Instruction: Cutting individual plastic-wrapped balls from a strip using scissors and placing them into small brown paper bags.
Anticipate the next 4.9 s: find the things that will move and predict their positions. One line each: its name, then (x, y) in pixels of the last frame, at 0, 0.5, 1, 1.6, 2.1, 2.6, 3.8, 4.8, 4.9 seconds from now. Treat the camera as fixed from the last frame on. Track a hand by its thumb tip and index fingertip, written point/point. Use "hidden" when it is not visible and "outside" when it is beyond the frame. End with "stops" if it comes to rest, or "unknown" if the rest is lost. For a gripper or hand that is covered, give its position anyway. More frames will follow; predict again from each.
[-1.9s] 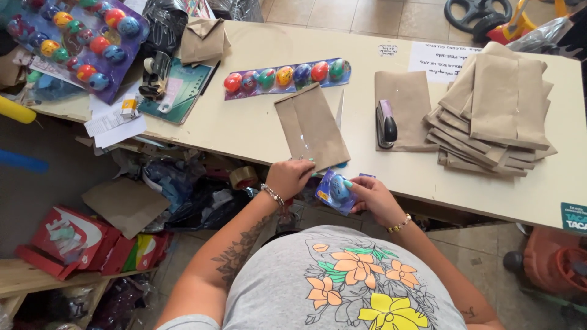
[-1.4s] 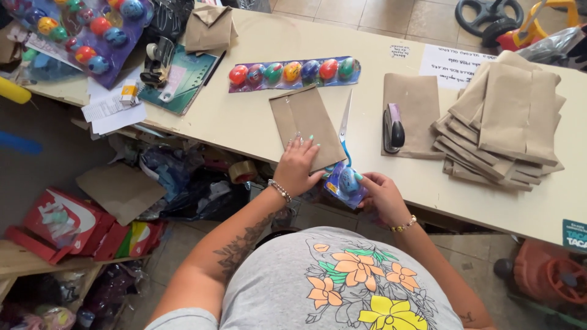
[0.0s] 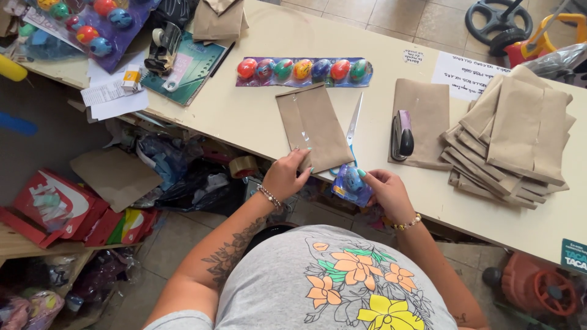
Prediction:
brown paper bag: (313, 127) (310, 127) (297, 125) (280, 111) (282, 106) (275, 107) (282, 97) (274, 100) (275, 105)
blue ball in plastic wrap: (352, 183) (346, 180) (328, 172) (322, 164) (315, 154) (313, 143) hidden hidden hidden
left hand: (309, 171)/(311, 151) (311, 175)/(313, 156) (310, 163)/(309, 155) (300, 151)/(299, 146) (296, 144)/(295, 139) (293, 138)/(290, 136) (287, 142)/(287, 138) (284, 142)/(300, 124) (284, 141)/(300, 126)
right hand: (361, 173)/(363, 178) (354, 169)/(356, 174) (337, 165)/(338, 167) (329, 154)/(334, 158) (327, 145)/(328, 151) (322, 133)/(325, 143) (297, 162)/(295, 157) (293, 160)/(295, 152) (290, 157)/(293, 151)

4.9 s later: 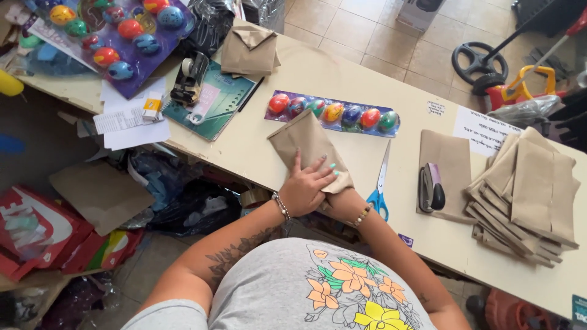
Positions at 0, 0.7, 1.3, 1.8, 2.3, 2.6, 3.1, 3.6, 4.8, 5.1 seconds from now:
brown paper bag: (308, 148) (317, 166) (316, 164) (316, 152) (322, 152) (323, 152) (324, 153) (327, 151) (363, 149) (355, 148)
black and purple stapler: (431, 188) (431, 188) (431, 188) (431, 188) (431, 188) (431, 188) (431, 188) (431, 188) (437, 142) (387, 126)
left hand: (321, 190)/(338, 175) (286, 221)/(305, 186) (296, 195)/(308, 194) (290, 177)/(294, 177) (293, 179)/(291, 179) (302, 177)/(299, 177) (295, 184)/(293, 183) (300, 174)/(302, 176) (353, 150)/(353, 149) (350, 146)/(347, 146)
right hand: (318, 201)/(320, 194) (342, 228)/(322, 197) (322, 209)/(312, 202) (317, 191)/(317, 193) (326, 190)/(320, 190) (319, 189)/(318, 185) (308, 199)/(310, 191) (307, 196)/(310, 183) (422, 135)/(439, 134) (384, 118)/(386, 126)

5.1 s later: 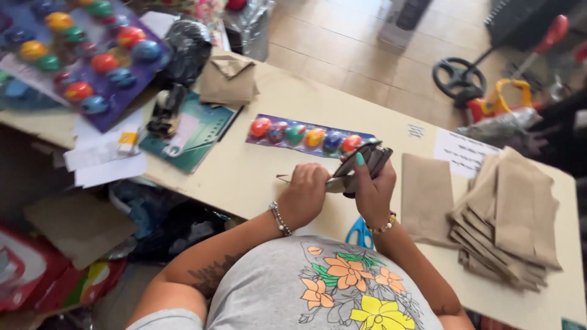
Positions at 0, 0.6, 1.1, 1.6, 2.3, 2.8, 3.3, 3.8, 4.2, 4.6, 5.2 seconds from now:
brown paper bag: (332, 184) (329, 178) (199, 132) (185, 127) stops
strip of plastic-wrapped colorful balls: (313, 138) (313, 138) (313, 138) (316, 138) (332, 144) (339, 152) (343, 159) (346, 159) (346, 158) (352, 161) (358, 164)
blue-handled scissors: (360, 231) (360, 231) (360, 231) (360, 231) (369, 235) (344, 224) (330, 217) (325, 220) (326, 214) (324, 218) (328, 216)
black and purple stapler: (361, 164) (365, 160) (386, 179) (409, 205) stops
red-orange ball in plastic wrap: (260, 127) (260, 127) (260, 127) (269, 128) (289, 176) (305, 189) (307, 199) (305, 200) (306, 202) (307, 202) (310, 205)
left hand: (327, 181)/(325, 181) (307, 172)/(309, 169) (181, 91)/(192, 87) (276, 137)/(281, 110) (296, 182)/(295, 144) (310, 190)/(289, 166) (311, 200)/(290, 175) (312, 199)/(291, 177) (313, 204)/(295, 184) (317, 200)/(299, 188) (318, 203)/(311, 206)
right hand: (358, 157)/(361, 163) (349, 155)/(360, 147) (380, 190)/(389, 183) (377, 225)/(390, 218) (376, 266)/(378, 248) (362, 246)/(344, 238) (332, 230)/(328, 234) (328, 245)/(325, 238) (322, 232)/(322, 233) (326, 241)/(326, 239) (324, 232)/(326, 235)

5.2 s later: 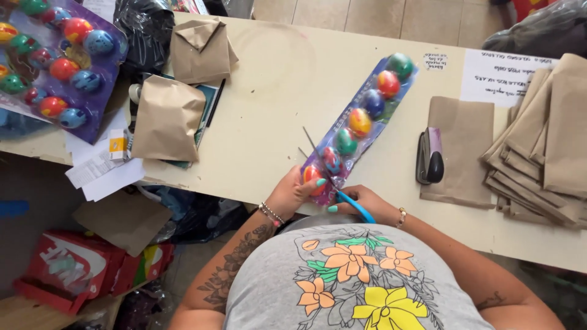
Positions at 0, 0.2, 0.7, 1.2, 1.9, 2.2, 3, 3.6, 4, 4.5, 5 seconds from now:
blue-handled scissors: (335, 188) (333, 190) (333, 192) (336, 192) (333, 185) (332, 186) (329, 190) (285, 163) stops
red-orange ball in plastic wrap: (314, 179) (313, 181) (313, 181) (314, 184) (315, 182) (313, 181) (307, 189) (294, 176) (305, 180) (315, 185) (322, 181)
left hand: (321, 177)/(316, 179) (322, 176)/(317, 176) (322, 175)/(318, 177) (322, 177)/(323, 179) (320, 172)/(326, 176) (317, 170)/(323, 177) (310, 178)/(317, 185) (303, 183)/(294, 170) (314, 190)/(306, 170) (324, 197)/(313, 163) (327, 190)/(311, 159)
right hand: (333, 206)/(337, 207) (332, 213)/(333, 209) (332, 209)/(339, 211) (338, 212)/(339, 209) (330, 208)/(339, 210) (329, 207)/(341, 212) (330, 211)/(339, 215) (323, 192)/(322, 176) (324, 192)/(329, 183) (334, 184)/(332, 183) (341, 181)/(334, 184)

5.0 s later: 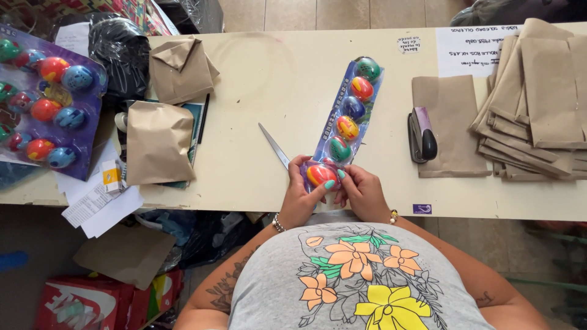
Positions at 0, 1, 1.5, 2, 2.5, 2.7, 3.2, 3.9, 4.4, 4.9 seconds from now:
black and purple stapler: (422, 135) (421, 122) (379, 148) (376, 138) (402, 127) (399, 128) (369, 133) (351, 160) (369, 137) (353, 143)
red-orange ball in plastic wrap: (322, 176) (321, 170) (334, 163) (342, 165) (330, 157) (332, 162) (335, 174) (329, 189) (340, 188) (340, 186)
left hand: (329, 184)/(308, 157) (331, 181)/(296, 143) (343, 175)/(305, 137) (355, 176)/(316, 143) (339, 175)/(303, 138) (344, 181)/(328, 147) (343, 189)/(332, 157) (327, 174)/(331, 170) (331, 175)/(336, 173) (332, 170)/(334, 174)
right hand: (341, 173)/(334, 177) (413, 132)/(434, 128) (378, 134)/(376, 136) (377, 114)/(366, 122) (401, 110)/(401, 111) (407, 109)/(400, 112) (338, 149)/(365, 118) (341, 176)/(340, 157) (362, 109)/(360, 115) (343, 114)/(345, 124)

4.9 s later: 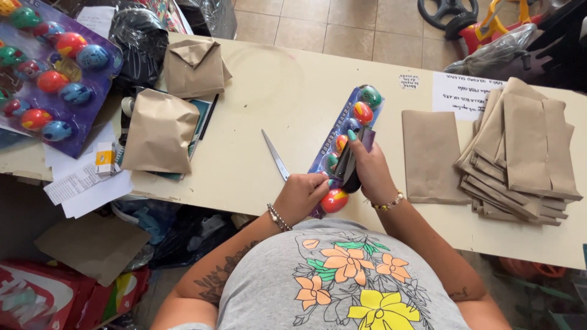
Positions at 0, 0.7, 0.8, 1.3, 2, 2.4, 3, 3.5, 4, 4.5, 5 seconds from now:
black and purple stapler: (353, 159) (345, 154) (346, 151) (369, 186) (416, 175) stops
red-orange ball in plastic wrap: (334, 199) (334, 198) (333, 195) (339, 186) (270, 149) (290, 147) (353, 163) (360, 187) (360, 187) (369, 175) (370, 167)
brown paper bag: (434, 157) (434, 157) (434, 157) (434, 157) (361, 135) (344, 117) (344, 117) (345, 121) (351, 126) (335, 124) (340, 124)
left hand: (328, 183)/(329, 187) (328, 179)/(328, 187) (327, 177)/(328, 184) (335, 171)/(338, 169) (259, 140)/(262, 139) (274, 144)/(278, 138) (333, 160)/(341, 152) (308, 152)/(321, 130) (335, 163)/(341, 156) (346, 167)/(346, 168) (344, 167)/(353, 159)
right hand: (348, 131)/(347, 141) (335, 137)/(340, 142) (336, 135)/(342, 139) (363, 176)/(374, 171) (379, 150)/(372, 148) (359, 163)/(367, 137) (366, 172)/(383, 152) (359, 196)/(365, 185) (358, 193)/(363, 182) (364, 184)/(380, 171) (369, 173)/(379, 166)

